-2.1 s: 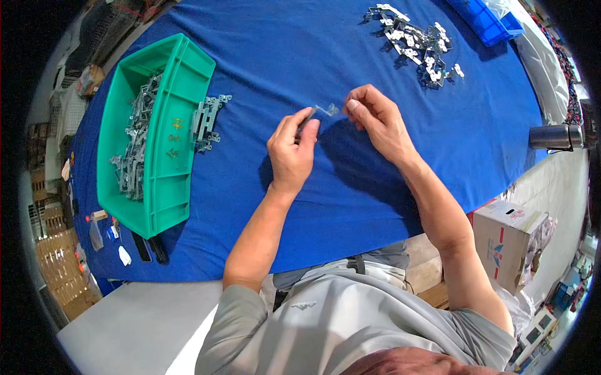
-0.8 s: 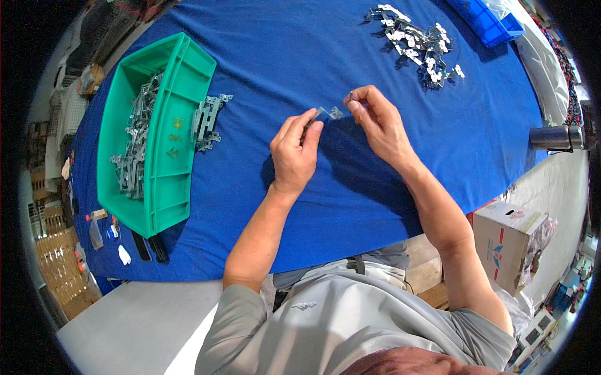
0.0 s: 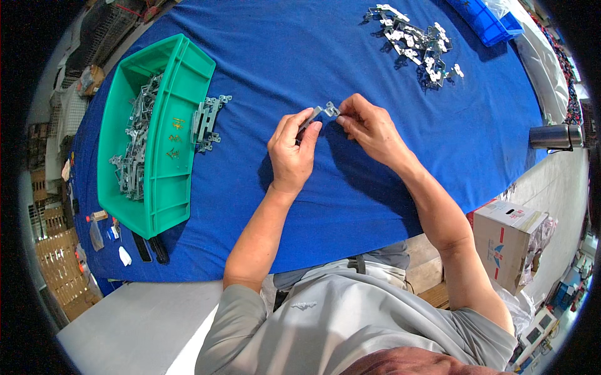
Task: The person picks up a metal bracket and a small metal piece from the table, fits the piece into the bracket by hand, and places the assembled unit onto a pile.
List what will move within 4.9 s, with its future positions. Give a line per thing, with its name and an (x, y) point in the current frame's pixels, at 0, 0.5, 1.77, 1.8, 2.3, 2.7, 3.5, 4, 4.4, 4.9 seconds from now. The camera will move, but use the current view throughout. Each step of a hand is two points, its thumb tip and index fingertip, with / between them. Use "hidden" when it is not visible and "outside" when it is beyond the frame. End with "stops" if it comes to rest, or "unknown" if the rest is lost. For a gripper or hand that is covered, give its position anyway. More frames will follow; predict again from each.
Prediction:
small thin metal pin: (340, 106) (348, 99) (349, 98) (348, 99) (334, 112) (333, 112) (332, 111) (340, 106) (347, 102) (333, 111)
right hand: (339, 118)/(342, 116) (349, 106)/(346, 101) (348, 105)/(348, 101) (350, 102)/(349, 100) (340, 116)/(339, 117) (338, 118)/(339, 111) (338, 116)/(338, 116) (339, 116)/(342, 114) (346, 107)/(347, 101) (339, 117)/(338, 116)

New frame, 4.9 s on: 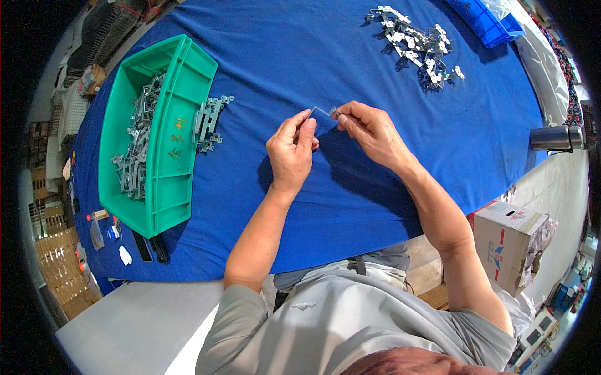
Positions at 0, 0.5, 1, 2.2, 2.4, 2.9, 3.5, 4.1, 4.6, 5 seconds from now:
bent grey metal bracket: (315, 110) (319, 115) (313, 109) (318, 113) (322, 117) (313, 110) (318, 114) (312, 109) (318, 114) (325, 119)
small thin metal pin: (334, 112) (339, 109) (344, 105) (340, 112) (339, 114) (335, 112) (336, 112) (337, 112) hidden hidden
left hand: (311, 120)/(310, 114) (321, 124)/(315, 112) (314, 122)/(310, 113) (320, 124)/(314, 113) (324, 127)/(319, 114) (309, 119)/(308, 112) (321, 125)/(315, 113) (310, 120)/(308, 112) (320, 123)/(314, 113) (326, 129)/(322, 116)

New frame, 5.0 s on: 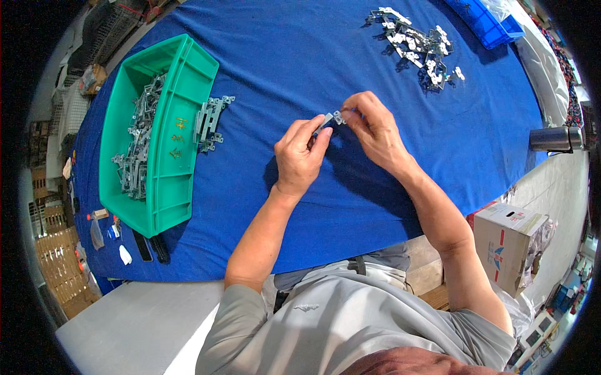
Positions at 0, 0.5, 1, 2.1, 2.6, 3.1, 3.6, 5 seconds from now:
bent grey metal bracket: (326, 119) (318, 115) (307, 123) (330, 123) (317, 117) (321, 118) (336, 128) (328, 130)
left hand: (327, 130)/(322, 117) (309, 117)/(311, 102) (306, 118)/(302, 97) (325, 126)/(323, 115) (309, 119)/(313, 113) (310, 121)/(313, 113) (327, 133)/(329, 124) (320, 133)/(322, 122)
right hand: (344, 118)/(345, 109) (346, 114)/(346, 111) (335, 127)/(335, 125) (342, 112)/(335, 114) (345, 111)/(342, 114) (340, 120)/(341, 121) (338, 121)/(335, 123) (333, 119)/(330, 122)

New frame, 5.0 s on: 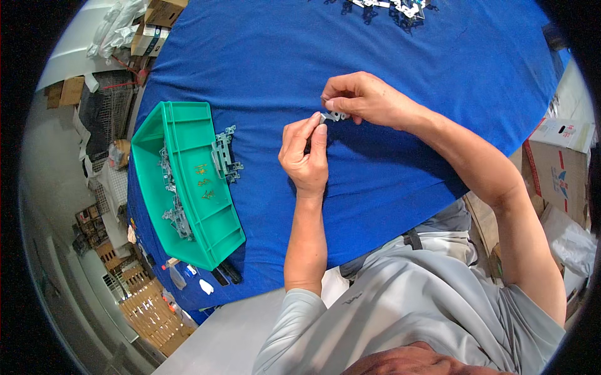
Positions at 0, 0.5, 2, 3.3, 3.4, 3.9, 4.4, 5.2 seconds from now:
bent grey metal bracket: (328, 117) (304, 117) (303, 115) (303, 116) (304, 116) (318, 116) (313, 115) (310, 114)
small thin metal pin: hidden (319, 108) (318, 108) (319, 107) (319, 108) (322, 98) (324, 88) hidden
left hand: (320, 124)/(317, 114) (293, 122)/(294, 113) (294, 120)/(294, 111) (292, 121)/(294, 113) (293, 121)/(295, 113) (310, 123)/(307, 112) (308, 122)/(306, 113) (300, 123)/(300, 113)
right hand: (327, 105)/(327, 108) (327, 111)/(325, 115) (326, 112)/(325, 113) (325, 111)/(325, 112) (325, 112)/(326, 113) (328, 105)/(328, 106) (328, 93)/(328, 95) (331, 110)/(331, 106)

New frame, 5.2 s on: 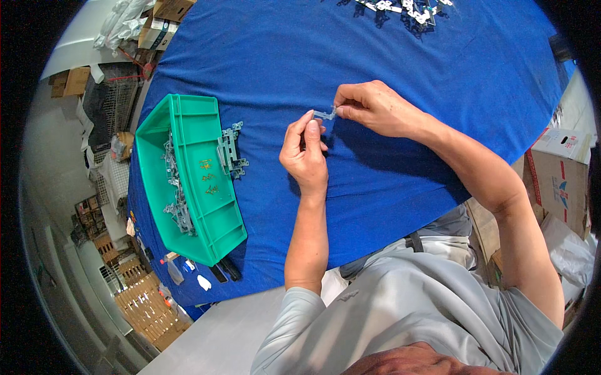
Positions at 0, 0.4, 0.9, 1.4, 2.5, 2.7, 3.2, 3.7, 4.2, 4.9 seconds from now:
bent grey metal bracket: (319, 114) (335, 118) (310, 115) (322, 115) (318, 113) (318, 112) (325, 113) (315, 112) (321, 113) (315, 111)
small thin metal pin: hidden hidden (330, 107) hidden (330, 110) (331, 110) (332, 109) (334, 109) (338, 112) (343, 116)
left hand: (309, 122)/(309, 112) (327, 123)/(324, 114) (302, 120)/(302, 112) (312, 122)/(311, 113) unknown

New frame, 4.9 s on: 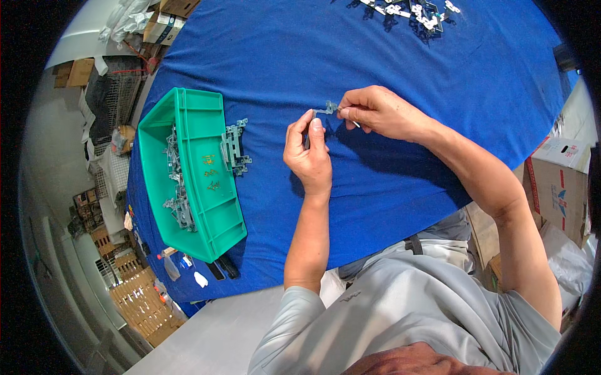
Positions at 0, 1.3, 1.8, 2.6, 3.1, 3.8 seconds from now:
small thin metal pin: (348, 117) (342, 107) stops
right hand: (340, 113)/(344, 120) (343, 109)/(345, 116) (345, 112)/(348, 107) (342, 112)/(343, 118) stops

